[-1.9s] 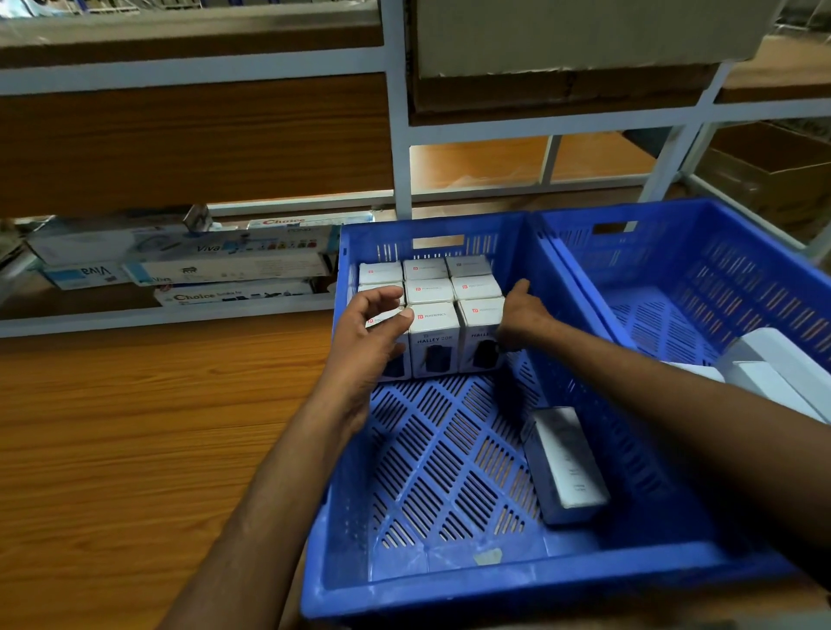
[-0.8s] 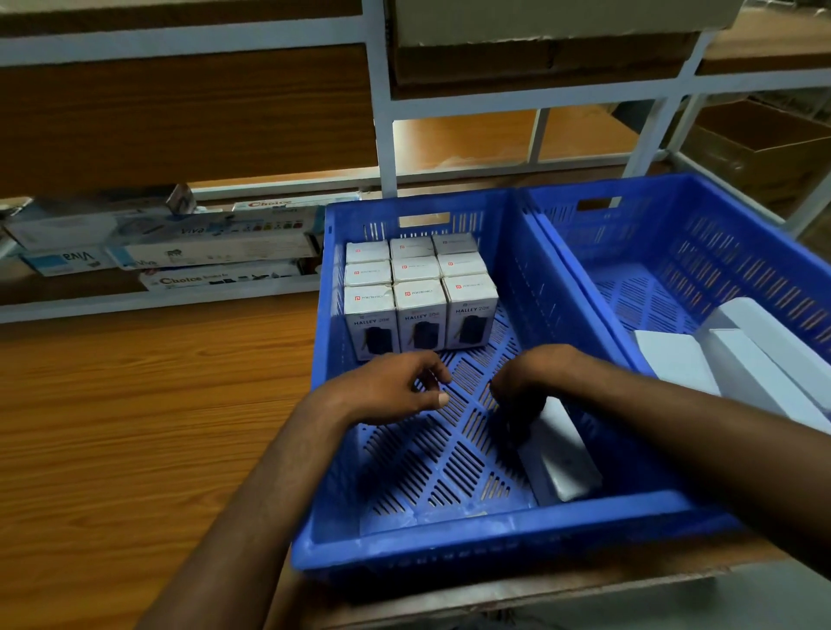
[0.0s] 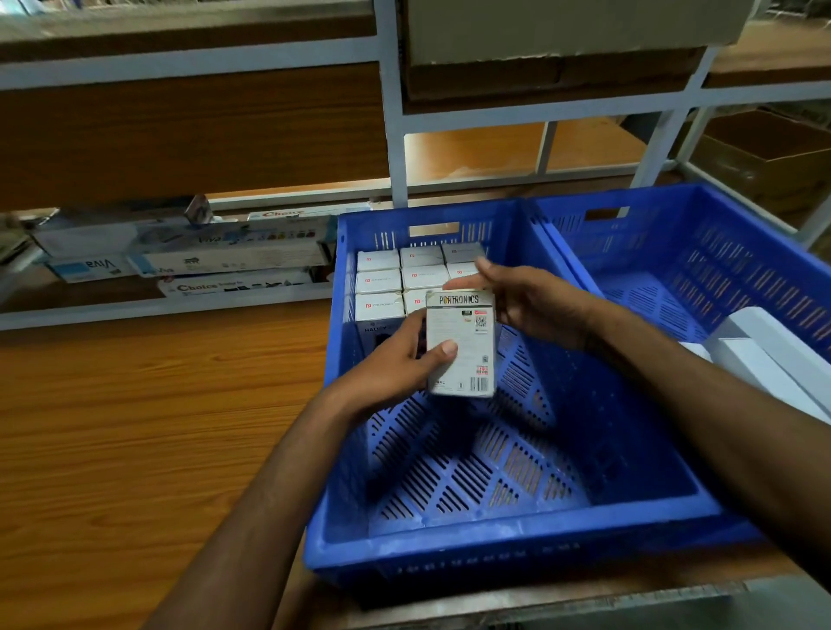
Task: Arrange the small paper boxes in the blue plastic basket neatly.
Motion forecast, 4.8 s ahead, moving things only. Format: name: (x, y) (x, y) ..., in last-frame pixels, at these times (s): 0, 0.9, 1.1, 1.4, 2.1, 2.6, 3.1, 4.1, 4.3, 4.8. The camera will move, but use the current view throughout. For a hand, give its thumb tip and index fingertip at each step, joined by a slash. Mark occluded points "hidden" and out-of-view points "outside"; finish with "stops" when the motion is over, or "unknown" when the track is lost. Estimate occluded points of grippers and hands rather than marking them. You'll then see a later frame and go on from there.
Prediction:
Halley power bank box: (461, 343) (449, 296) (458, 287) (440, 295) (437, 340) (386, 355) stops
left hand: (457, 339)/(447, 305) (447, 358)/(427, 281) (457, 320)/(437, 269) (442, 345)/(407, 256) (349, 288)/(327, 266) (352, 284)/(333, 266) (355, 284)/(339, 265) (359, 285)/(346, 268) (361, 285)/(348, 268) (371, 289)/(359, 268)
right hand: (474, 276)/(452, 294) (467, 328)/(463, 223) (470, 327)/(464, 232) (462, 316)/(453, 242) (440, 344)/(439, 299) (401, 379)/(413, 322) (390, 386)/(405, 406) (390, 410)/(377, 400) (399, 401)/(392, 395) (423, 383)/(422, 388)

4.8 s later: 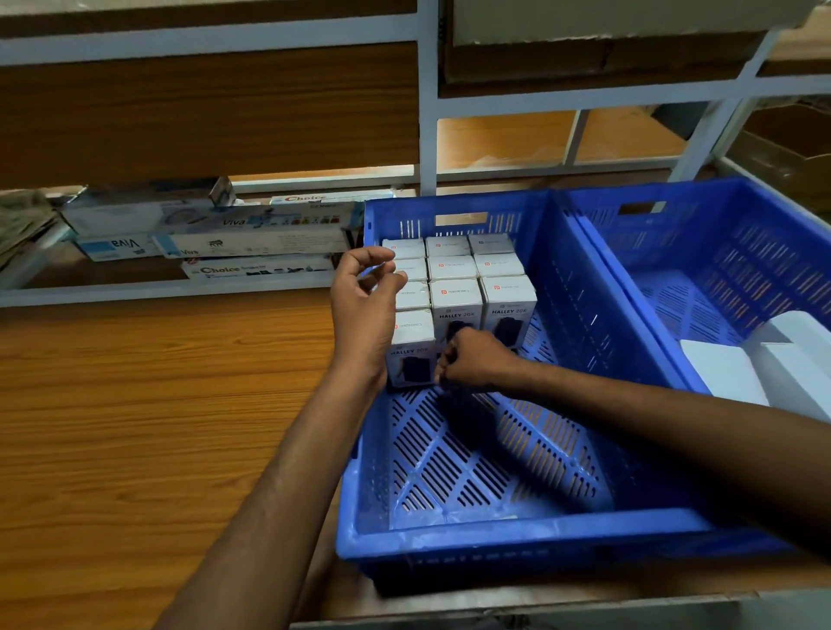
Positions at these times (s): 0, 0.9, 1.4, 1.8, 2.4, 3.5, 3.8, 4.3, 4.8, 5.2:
plain white box: (723, 373) (723, 373) (723, 373) (723, 373) (723, 373) (723, 373) (723, 373) (723, 373) (751, 414) (775, 356)
left hand: (402, 278)/(392, 256) (484, 327)/(457, 266) (475, 329)/(443, 254) (397, 335)/(412, 277) (399, 357)/(403, 292) (396, 331)/(368, 263) (449, 325)/(453, 271) (781, 355)/(737, 314) (764, 412)/(695, 393) (753, 345)/(696, 336)
right hand: (446, 376)/(445, 381) (482, 250)/(513, 250) (493, 241)/(513, 238) (442, 378)/(455, 381) (510, 359)/(516, 362) (432, 392)/(431, 377) (490, 333)/(484, 325) (801, 294)/(809, 280) (726, 386)/(697, 355) (728, 301)/(709, 293)

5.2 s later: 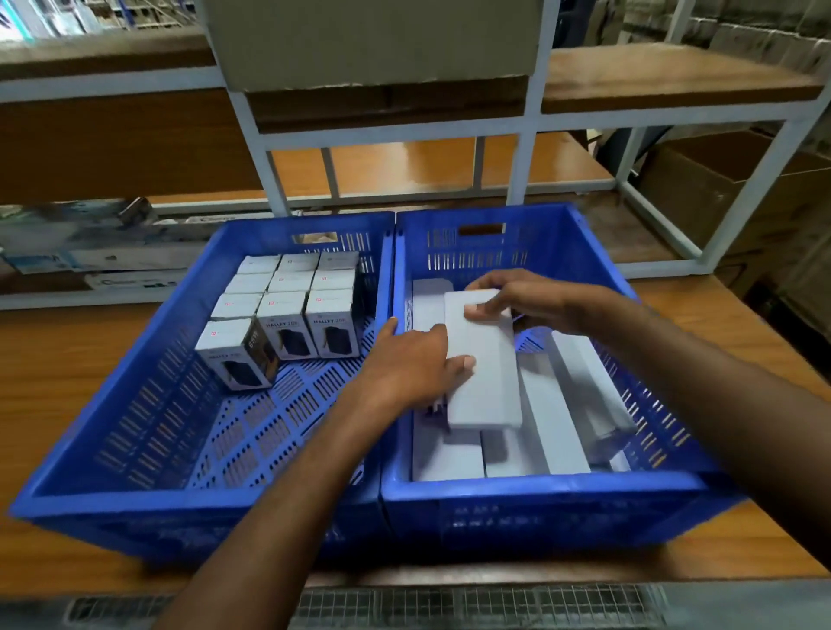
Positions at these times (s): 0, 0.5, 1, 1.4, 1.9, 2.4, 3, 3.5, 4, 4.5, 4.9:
plain white box: (480, 360) (475, 249) (450, 275) (438, 282) (444, 280) (474, 276) stops
white box with blue Cr lettering: (445, 444) (445, 444) (445, 444) (445, 444) (445, 444) (447, 423) (479, 283) (474, 240) (479, 239) (482, 240) (492, 201)
left hand: (470, 351)/(447, 343) (449, 248)/(438, 244) (406, 284)/(426, 272) (407, 276)/(425, 271) (409, 280)/(425, 274) (421, 335)/(436, 324) (456, 253)/(438, 253) (429, 230)/(426, 235) (473, 250)/(435, 242) (463, 241)/(436, 231) (461, 247)/(431, 227)
right hand: (467, 311)/(467, 305) (465, 257)/(457, 255) (447, 284)/(438, 285) (429, 336)/(438, 300) (443, 338)/(452, 298) (444, 391)/(450, 362) (476, 250)/(471, 251) (476, 232)/(456, 207) (471, 262)/(465, 221) (467, 282)/(462, 204) (482, 228)/(512, 211)

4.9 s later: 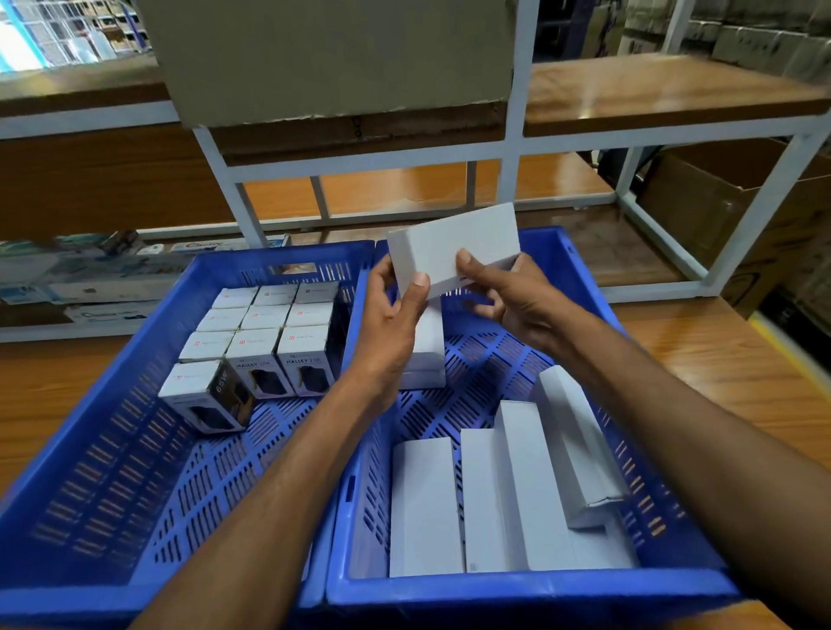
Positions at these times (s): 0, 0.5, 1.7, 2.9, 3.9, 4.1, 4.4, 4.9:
white box with blue Cr lettering: (453, 251) (432, 278) (473, 336) (466, 364) stops
plain white box: (530, 483) (530, 483) (530, 483) (531, 477) (467, 304) (475, 317) (460, 278) (463, 302)
left hand: (431, 290)/(402, 266) (437, 315)/(416, 287) (403, 309)/(411, 300) (514, 447)/(483, 460) (463, 320)/(418, 263) (466, 340)/(466, 288) (444, 294)/(412, 265) (472, 302)/(422, 239)
right hand: (456, 268)/(492, 244) (458, 317)/(458, 272) (489, 327)/(491, 326) (488, 392)/(508, 394) (480, 335)/(477, 283) (484, 344)/(467, 296) (480, 288)/(531, 219) (467, 330)/(474, 288)

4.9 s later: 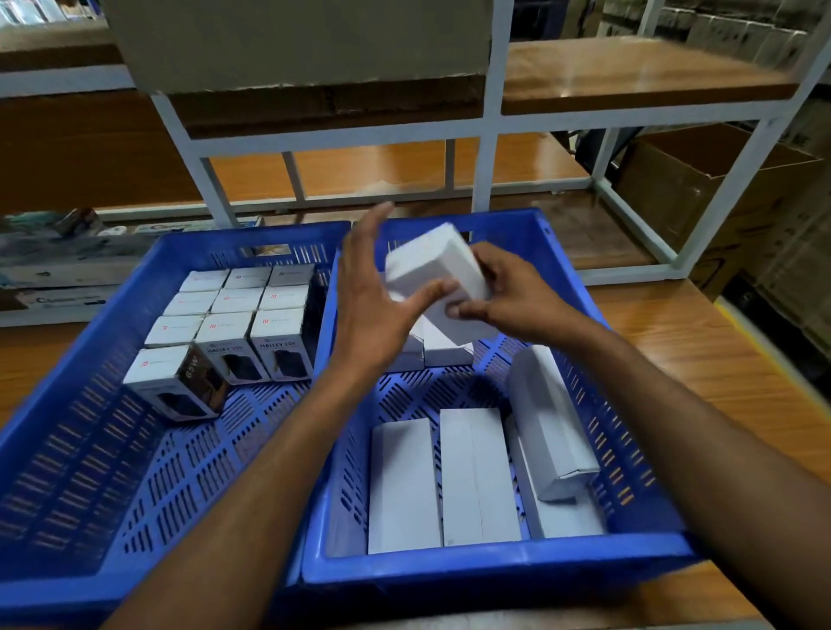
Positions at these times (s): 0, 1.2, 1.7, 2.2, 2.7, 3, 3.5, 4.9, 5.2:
plain white box: (439, 279) (470, 288) (447, 311) (443, 305) (453, 308) stops
white box with blue ptor lettering: (552, 420) (552, 420) (552, 420) (552, 420) (552, 434) (528, 398) (458, 311) (529, 249) (547, 247)
left hand: (449, 281)/(397, 216) (411, 283)/(401, 269) (413, 288)/(410, 278) (412, 289)/(410, 277) (495, 380)/(493, 372) (494, 378)/(493, 370) (421, 293)/(444, 294) (416, 321)/(431, 321) (413, 317)/(427, 316)
right hand: (444, 310)/(451, 268) (478, 269)/(472, 278) (441, 302)/(455, 283) (424, 340)/(450, 285) (516, 381)/(548, 359) (498, 342)/(513, 333) (459, 310)/(460, 276) (519, 256)/(480, 256) (521, 259)/(474, 267)

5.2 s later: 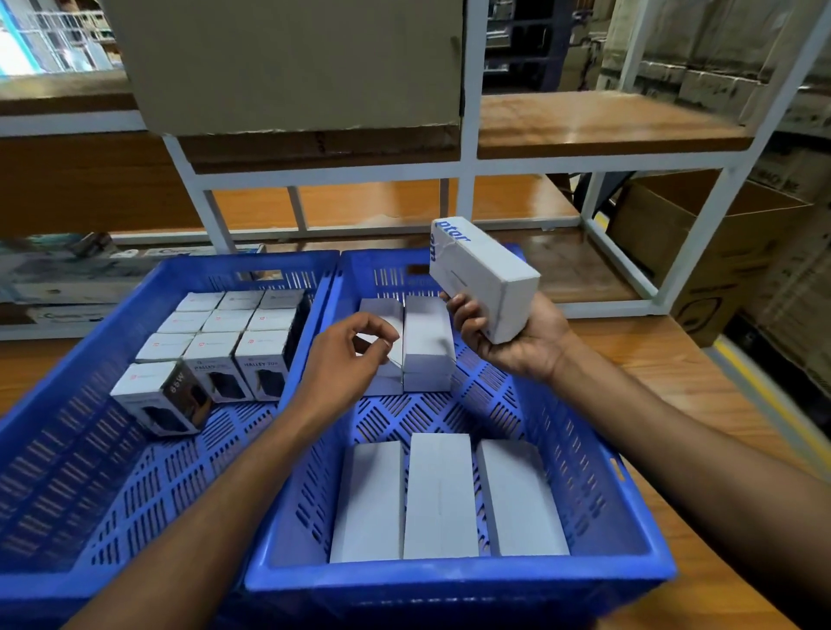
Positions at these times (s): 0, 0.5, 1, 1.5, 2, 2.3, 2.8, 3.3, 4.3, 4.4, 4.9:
white box with blue ptor lettering: (482, 277) (462, 297) (462, 322) (463, 343) (455, 349) (433, 361) stops
white box with taped seam: (440, 495) (440, 495) (440, 495) (440, 495) (440, 495) (438, 498) (447, 492) (431, 382) (424, 327) (419, 308) (415, 289)
left hand: (381, 340)/(393, 340) (379, 334)/(389, 334) (390, 337)/(399, 340) (396, 342)/(406, 344) (400, 365)/(412, 367) (409, 426)/(407, 421) (409, 457)/(392, 448) (433, 365)/(425, 367) (398, 338)/(389, 296) (382, 319)/(382, 304) (403, 343)/(377, 310)
right hand: (485, 289)/(445, 296) (483, 298)/(468, 302) unknown

